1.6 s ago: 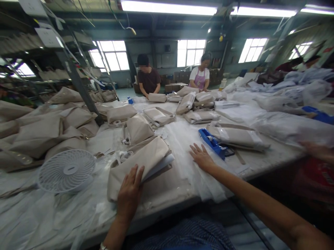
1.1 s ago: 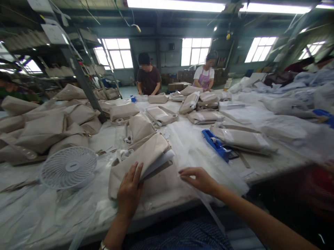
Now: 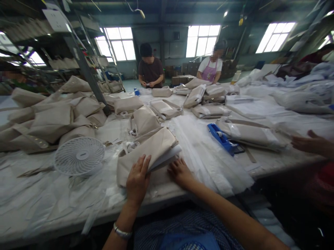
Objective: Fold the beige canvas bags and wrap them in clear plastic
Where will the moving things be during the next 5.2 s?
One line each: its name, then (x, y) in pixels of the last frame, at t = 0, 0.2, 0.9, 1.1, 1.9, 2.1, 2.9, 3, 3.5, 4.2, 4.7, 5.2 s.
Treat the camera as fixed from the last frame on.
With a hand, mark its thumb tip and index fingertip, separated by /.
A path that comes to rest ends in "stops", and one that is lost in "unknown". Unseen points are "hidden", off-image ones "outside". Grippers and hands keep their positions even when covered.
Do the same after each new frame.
translucent plastic strip: (175, 170) (176, 173) (181, 184) (190, 195) (172, 143) (167, 140) (168, 151) (170, 154) (171, 156) (169, 152) (169, 153) (171, 155)
left hand: (146, 171)/(150, 156) (147, 172)/(154, 158) (151, 172)/(158, 158) (153, 174)/(161, 162) (168, 175)/(173, 163) (169, 175)/(173, 163) (167, 175)/(172, 163) (168, 174)/(171, 162) (168, 171)/(172, 160) (167, 171)/(173, 162) (166, 170)/(172, 161) (172, 167)/(173, 163)

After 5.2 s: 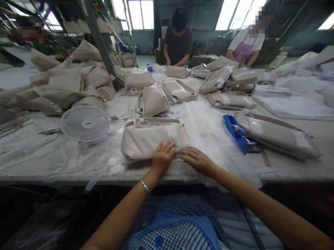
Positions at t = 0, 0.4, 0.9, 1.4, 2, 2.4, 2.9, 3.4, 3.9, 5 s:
left hand: (174, 152)/(176, 148) (173, 152)/(176, 149) (172, 152)/(176, 149) (172, 153)/(176, 148) (172, 152)/(176, 148) (171, 154)/(175, 150) (167, 155)/(172, 151) stops
right hand: (186, 159)/(178, 157) (187, 181)/(181, 170) (186, 183)/(180, 181) (186, 176)/(181, 173) (186, 172)/(180, 171) (187, 178)/(178, 178) (172, 138)/(170, 139) (197, 134)/(195, 130) (237, 129)/(238, 133) (256, 151)/(252, 154)

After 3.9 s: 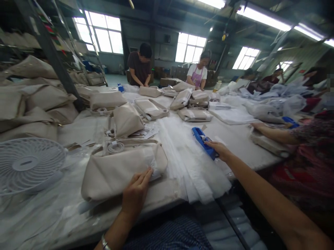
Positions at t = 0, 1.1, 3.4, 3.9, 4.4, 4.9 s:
beige canvas bag: (124, 170) (122, 170) (117, 170) (117, 170) (121, 168) (124, 166)
piece of clear tape: hidden (219, 160) hidden hidden hidden (148, 162)
right hand: (204, 140)/(205, 143) (220, 157)/(218, 159) unknown

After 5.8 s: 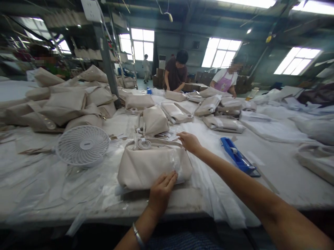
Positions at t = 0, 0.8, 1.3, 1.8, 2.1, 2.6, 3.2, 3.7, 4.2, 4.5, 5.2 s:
beige canvas bag: (154, 165) (158, 166) (157, 165) (162, 153) (165, 153) (165, 150) (166, 156) (164, 166) (162, 166) (168, 169) (175, 171)
translucent plastic strip: (176, 162) (177, 166) (176, 164) (181, 142) (185, 141) (184, 137) (186, 146) (188, 162) (186, 162) (191, 166) (196, 168)
translucent plastic strip: hidden hidden hidden (201, 168) (206, 169) (198, 178) (167, 185) (160, 209) (160, 210) (160, 219) (170, 151)
piece of clear tape: (176, 160) (176, 168) hidden hidden hidden hidden hidden hidden hidden hidden hidden
left hand: (169, 182)/(178, 174) (172, 185)/(176, 182) (140, 190)/(144, 174) (142, 176)/(146, 165) (145, 175)/(150, 165) (147, 173)/(150, 162) (151, 178)/(157, 167) (155, 188)/(163, 179) (154, 190)/(164, 181) (155, 197)/(164, 187) (154, 199)/(163, 191)
right hand: (178, 140)/(175, 137) (178, 203)/(170, 195) (163, 181)/(158, 181) (197, 170)/(193, 162) (204, 167)/(201, 169) (192, 173)/(189, 170) (159, 180)/(154, 172) (170, 147)/(166, 145) (165, 153)/(165, 152) (174, 150)/(166, 151) (178, 159)/(171, 158)

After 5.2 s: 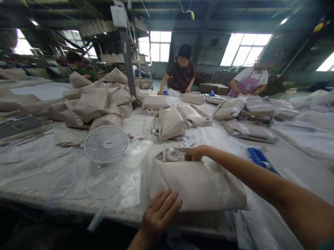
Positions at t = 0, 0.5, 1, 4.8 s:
translucent plastic strip: (222, 183) (223, 185) (225, 189) hidden
translucent plastic strip: (187, 157) (178, 150) (165, 151) (178, 176)
left hand: (171, 210)/(181, 202) (175, 212)/(186, 206) (179, 211)/(189, 204) unknown
right hand: (196, 167)/(188, 164) (186, 155)/(182, 153) (166, 144)/(162, 141) (182, 182)/(180, 187)

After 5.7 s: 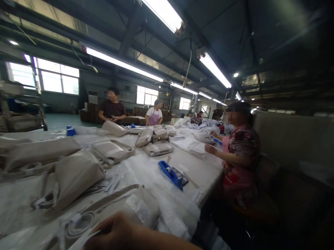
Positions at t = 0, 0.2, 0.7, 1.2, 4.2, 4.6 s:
beige canvas bag: hidden hidden hidden (102, 248) (102, 248) (125, 231)
translucent plastic strip: hidden hidden hidden (139, 204) (139, 204) (145, 208)
translucent plastic strip: (86, 238) (89, 240) (84, 243) outside hidden outside
right hand: outside/(84, 240) outside/(86, 237) outside/(85, 238) outside unknown

